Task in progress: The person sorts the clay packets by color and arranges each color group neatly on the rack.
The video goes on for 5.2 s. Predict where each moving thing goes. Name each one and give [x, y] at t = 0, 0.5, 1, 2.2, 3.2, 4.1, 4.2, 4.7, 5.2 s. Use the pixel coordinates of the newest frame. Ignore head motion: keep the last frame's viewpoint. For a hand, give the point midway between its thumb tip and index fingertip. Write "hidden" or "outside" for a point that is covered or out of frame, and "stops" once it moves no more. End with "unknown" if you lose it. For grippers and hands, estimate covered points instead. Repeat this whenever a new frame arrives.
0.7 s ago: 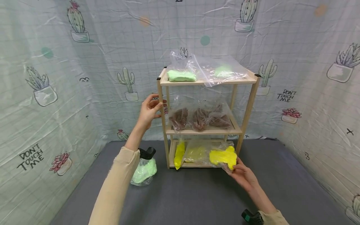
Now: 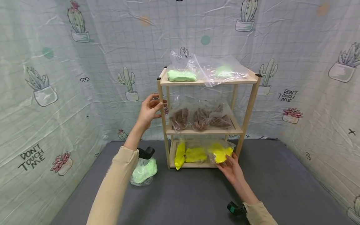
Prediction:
right hand: [229, 154] [227, 153] [226, 155] [228, 162] [247, 143] [254, 110] [253, 108] [250, 104] [248, 106]

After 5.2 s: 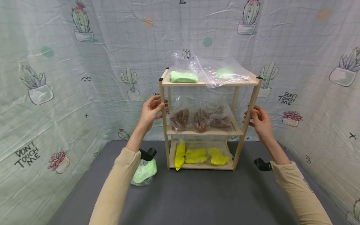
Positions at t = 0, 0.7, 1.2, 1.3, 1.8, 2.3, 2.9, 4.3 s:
left hand: [162, 100] [159, 114] [156, 141] [154, 145] [140, 158] [127, 170] [125, 171] [133, 171]

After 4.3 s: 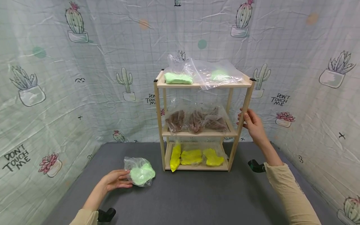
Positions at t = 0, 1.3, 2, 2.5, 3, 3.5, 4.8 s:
light green clay in a clear plastic bag: [141, 173] [140, 169] [140, 157] [137, 141] [140, 127] [150, 104] [205, 64]
left hand: [127, 173] [122, 170] [121, 157] [119, 143] [117, 134] [124, 113] [189, 60]

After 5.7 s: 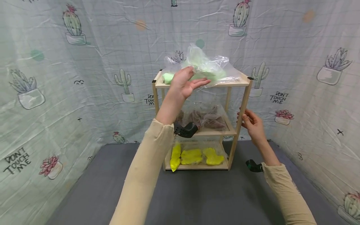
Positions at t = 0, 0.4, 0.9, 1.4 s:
left hand: [190, 66] [180, 64] [175, 66] [169, 87]
right hand: [241, 111] [240, 111] [241, 111] [242, 122]

